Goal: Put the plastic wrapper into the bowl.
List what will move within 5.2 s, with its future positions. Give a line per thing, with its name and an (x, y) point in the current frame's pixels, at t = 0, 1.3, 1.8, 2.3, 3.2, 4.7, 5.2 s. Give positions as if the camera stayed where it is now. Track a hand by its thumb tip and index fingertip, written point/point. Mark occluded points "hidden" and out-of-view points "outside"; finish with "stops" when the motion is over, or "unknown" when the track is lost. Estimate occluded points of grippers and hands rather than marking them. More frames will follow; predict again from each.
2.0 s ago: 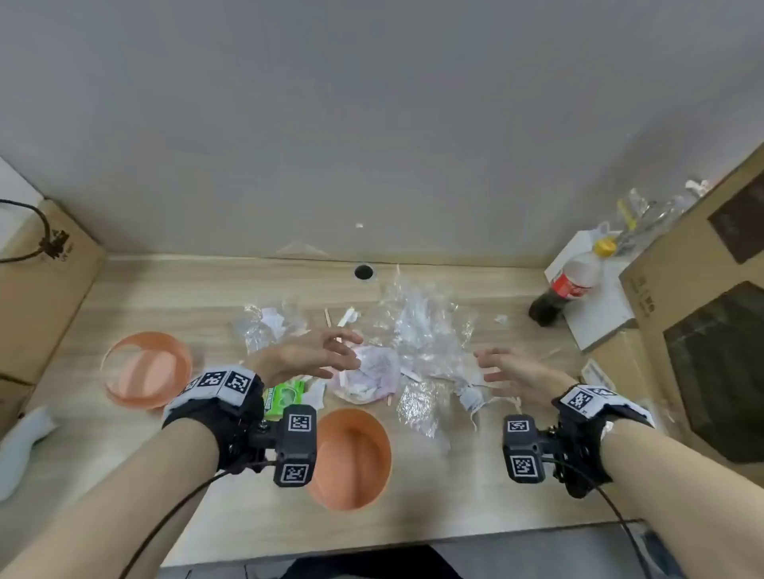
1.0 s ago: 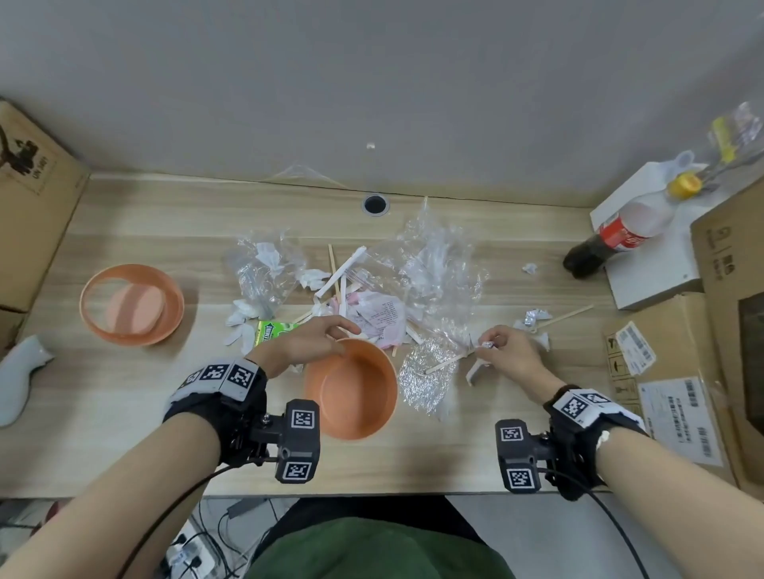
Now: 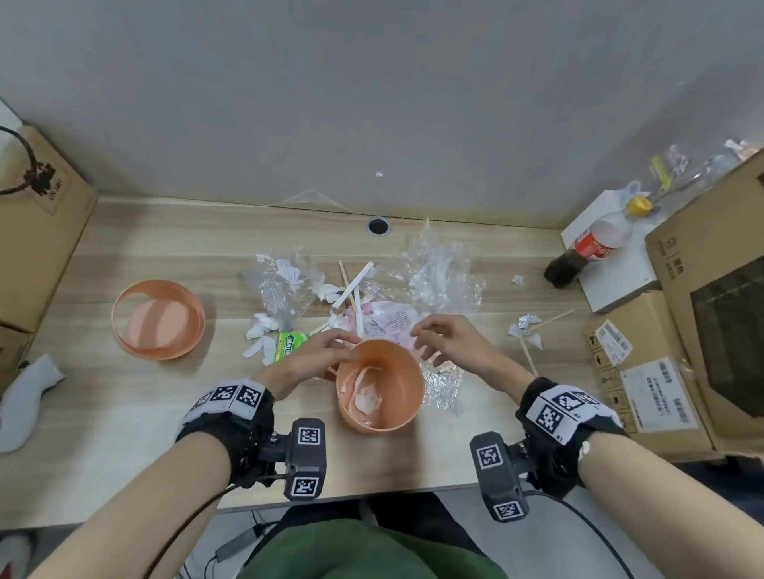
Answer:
orange bowl: (380, 386) (371, 373) (373, 374) (380, 381) (386, 369) (385, 357) (380, 349)
pink and white plastic bag: (388, 320) (422, 294) (420, 272) (358, 365) (366, 362) (368, 367) (377, 363)
crinkled clear plastic wrapper: (443, 382) (443, 382) (443, 382) (443, 382) (443, 382) (443, 382) (454, 350)
left hand: (362, 354)/(363, 345) (351, 353)/(353, 332) (353, 350)/(357, 335) (345, 352)/(357, 336) (351, 350)/(359, 336) (358, 347)/(360, 332) (350, 339)/(358, 322)
right hand: (420, 336)/(411, 338) (442, 296)/(448, 267) (444, 275)/(443, 235) (393, 365)/(367, 366) (363, 372)/(355, 322) (387, 385)/(393, 401) (451, 351)/(449, 303)

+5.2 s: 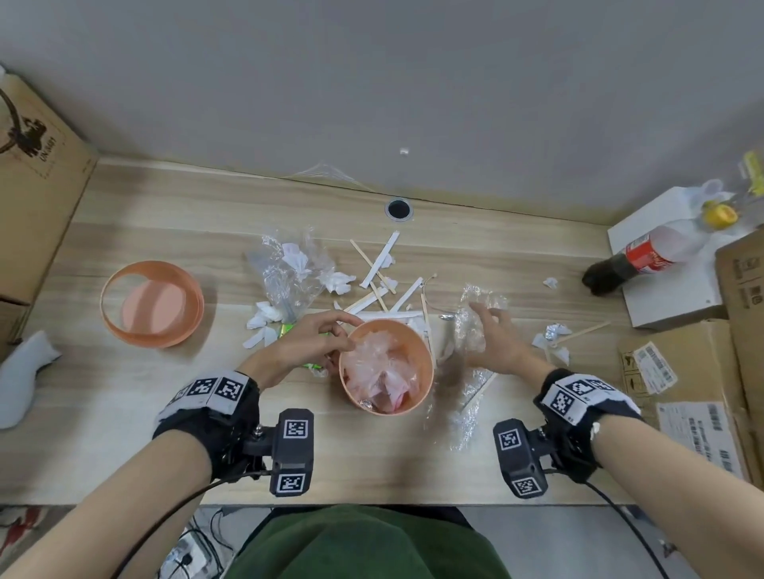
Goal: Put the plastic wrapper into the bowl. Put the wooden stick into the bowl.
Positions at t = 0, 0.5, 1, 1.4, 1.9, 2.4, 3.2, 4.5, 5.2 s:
orange bowl: (386, 367) (386, 365) (387, 363) (388, 362) (393, 362) (387, 364) (390, 364) (389, 367) (407, 358)
crinkled clear plastic wrapper: (469, 362) (447, 336) (436, 320) (474, 275) (427, 322) (371, 366) (382, 379) (384, 371) (423, 347)
left hand: (354, 346)/(365, 327) (352, 344)/(362, 326) (355, 343)/(364, 325) (359, 341)/(366, 325) (361, 344)/(364, 325) (363, 344)/(364, 327) (357, 350)/(362, 333) (363, 343)/(362, 331) (381, 327)/(386, 316)
right hand: (466, 362)/(470, 306) (439, 342)/(439, 299) (439, 327)/(445, 325) (466, 276)/(475, 285) (434, 312)/(429, 306) (390, 358)/(368, 352) (373, 365)/(375, 371) (413, 356)/(387, 362) (551, 402)/(561, 369)

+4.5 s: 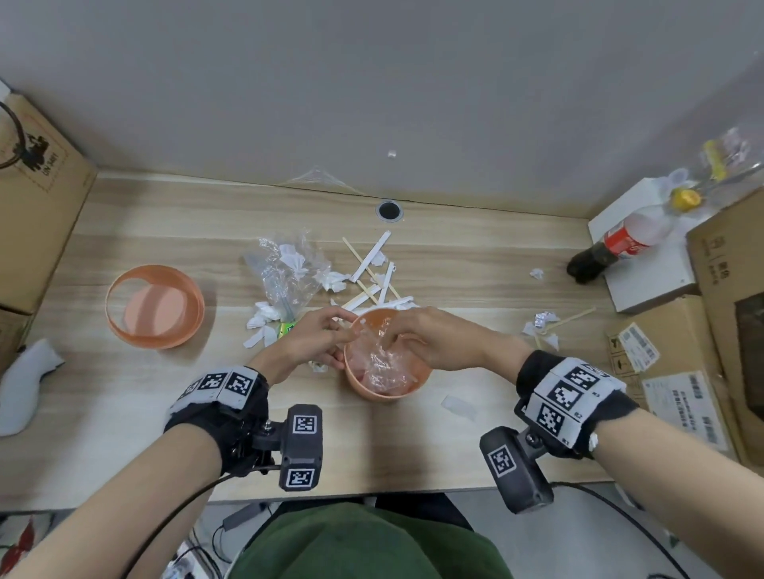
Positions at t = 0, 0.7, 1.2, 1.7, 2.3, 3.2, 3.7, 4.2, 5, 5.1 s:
orange bowl: (387, 355) (404, 345) (430, 329) (435, 326) (436, 329) (437, 325) (437, 325) (433, 326) stops
crinkled clear plastic wrapper: (382, 359) (416, 338) stops
crumpled silvery wrapper: (542, 321) (542, 321) (538, 325) (529, 337) (438, 304) (424, 328) stops
small white paper scrap: (536, 273) (536, 273) (536, 273) (536, 273) (536, 273) (536, 273) (536, 273) (493, 290) (451, 275) (436, 301)
wooden stick: (537, 340) (537, 340) (537, 340) (537, 340) (539, 331) (541, 320) (536, 296) (544, 290) (567, 270) (567, 270)
left hand: (361, 332)/(359, 323) (377, 317)/(382, 306) (404, 303)/(410, 292) (410, 302)/(411, 291) (410, 306)/(410, 295) (409, 307)/(412, 291) (409, 307)/(411, 289) (406, 305)/(408, 287) (400, 308)/(403, 293) (399, 310)/(403, 293)
right hand: (409, 340)/(385, 348) (544, 386)/(552, 354) (542, 345)/(533, 311) (537, 335)/(532, 331) (443, 308)/(429, 296) (541, 352)/(546, 354) (531, 304)/(559, 301) (499, 293)/(498, 279) (453, 274)/(454, 272) (441, 292)/(435, 292)

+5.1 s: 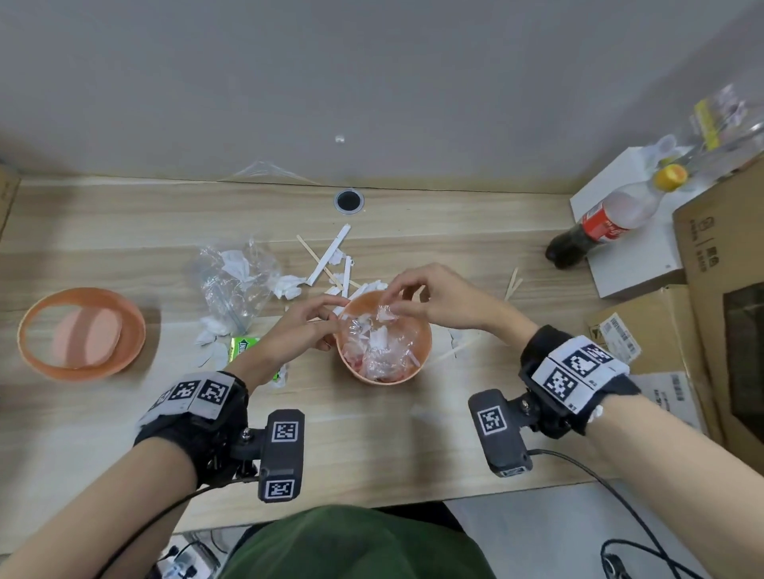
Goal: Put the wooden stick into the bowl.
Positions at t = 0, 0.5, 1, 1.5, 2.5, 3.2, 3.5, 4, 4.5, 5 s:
wooden stick: (512, 283) (512, 283) (512, 283) (512, 283) (466, 311) (336, 317) (336, 313) (307, 313) (331, 264) (355, 299)
wooden stick: (516, 288) (516, 288) (516, 288) (516, 288) (468, 319) (316, 338) (316, 329) (286, 323) (315, 275) (298, 320)
wooden stick: (451, 352) (442, 357) (448, 350) (514, 317) (475, 328) (355, 310) (357, 309) (331, 309) (362, 270) hidden
left hand: (349, 322)/(354, 302) (346, 323)/(350, 304) (341, 322)/(346, 303) (341, 320)/(347, 303) (343, 320)/(346, 303) (345, 321)/(347, 303) (345, 324)/(345, 306) (342, 323)/(339, 316) (342, 322)/(341, 309) (338, 322)/(339, 308)
right hand: (390, 303)/(381, 304) (463, 357)/(456, 331) (465, 346)/(463, 348) (510, 327)/(511, 328) (466, 335)/(474, 325) (384, 328)/(379, 321) (379, 333)/(357, 305) (348, 317)/(353, 315) (377, 266)/(370, 256) (373, 308)/(371, 307)

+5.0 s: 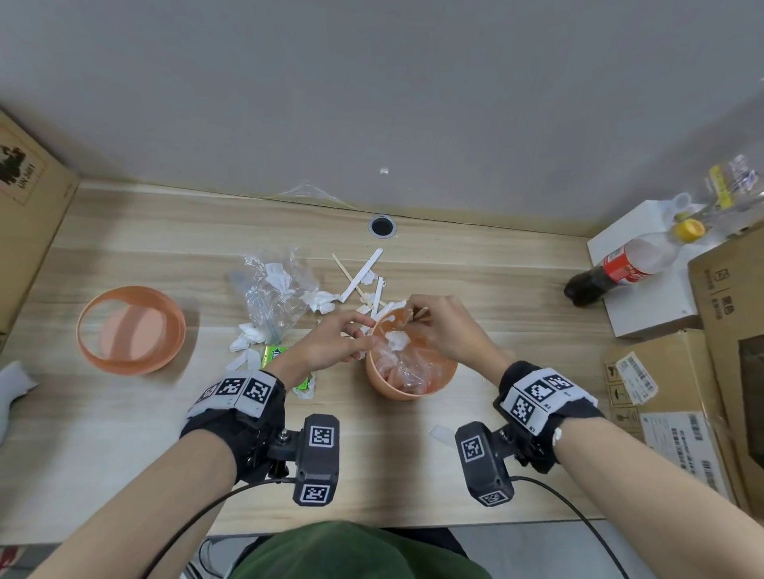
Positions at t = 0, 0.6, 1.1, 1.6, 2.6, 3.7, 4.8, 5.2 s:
orange bowl: (411, 355) (411, 355) (386, 355) (369, 383) (332, 407) (338, 399) (367, 398) (367, 396)
wooden stick: (418, 315) (317, 404) stops
wooden stick: (377, 347) (321, 414) stops
small clear plastic strip: (443, 436) (443, 436) (443, 436) (433, 423) hidden hidden hidden hidden
white paper wrapper with stick: hidden hidden (407, 314) (407, 314) (396, 314) (418, 337) (351, 357) (362, 370)
left hand: (376, 338)/(378, 325) (384, 339)/(378, 324) (352, 332)/(357, 319) (328, 362)/(337, 348) (301, 374)/(307, 364) (306, 369)/(314, 356) (336, 371)/(337, 357) (330, 372)/(339, 357)
right hand: (410, 328)/(408, 326) (418, 332)/(413, 329) (461, 403)/(469, 384) (444, 426)/(444, 428) (412, 351)/(412, 310) (429, 340)/(429, 335) (358, 361)/(361, 360) (377, 344)/(372, 348)

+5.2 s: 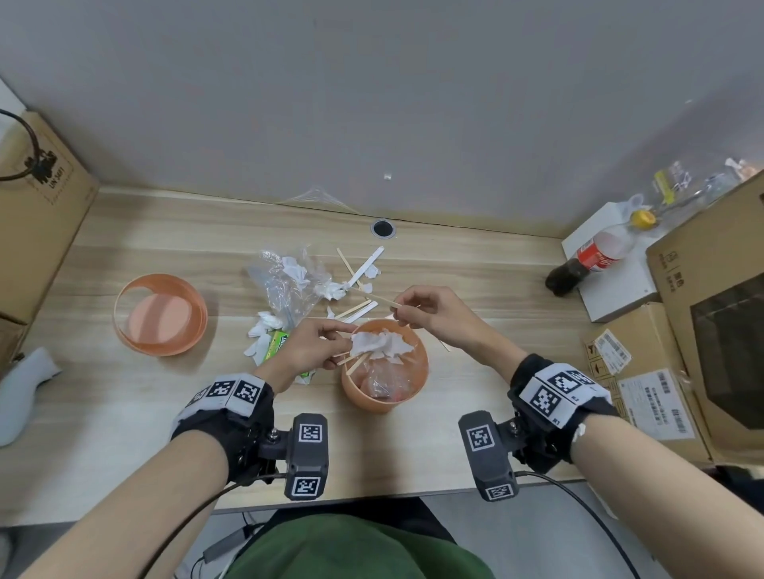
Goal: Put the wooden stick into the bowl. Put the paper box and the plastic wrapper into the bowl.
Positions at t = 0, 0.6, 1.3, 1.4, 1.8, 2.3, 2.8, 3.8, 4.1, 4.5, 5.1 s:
orange bowl: (384, 365) (383, 365) (384, 366) (384, 366) (386, 362) (287, 371) (215, 421) (272, 369) (276, 366) (273, 370) (245, 377)
white paper wrapper with stick: (380, 343) (380, 343) (368, 350) (365, 349) (376, 342) (376, 342) (376, 342) hidden hidden hidden hidden
small green paper box: (277, 344) (277, 344) (277, 344) (277, 344) (277, 344) (277, 352) (277, 360) (259, 366) (259, 370) (261, 370) (240, 369)
left hand: (350, 345)/(358, 332) (350, 345)/(357, 332) (351, 347)/(356, 335) (348, 348)/(354, 336) (347, 343)/(353, 330) (232, 369)/(236, 352) (156, 433)/(158, 416) (233, 364)/(227, 356) (231, 369)/(225, 361) (224, 373)/(223, 356) (197, 378)/(198, 361)
right hand: (397, 310)/(394, 313) (405, 319)/(403, 320) (389, 333)/(379, 336) (383, 333)/(373, 335) (406, 300)/(399, 312) (370, 347)/(360, 340) (293, 387)/(275, 332) (271, 376)/(261, 355) (276, 376)/(259, 354) (284, 363)/(266, 361) (280, 275)/(267, 267)

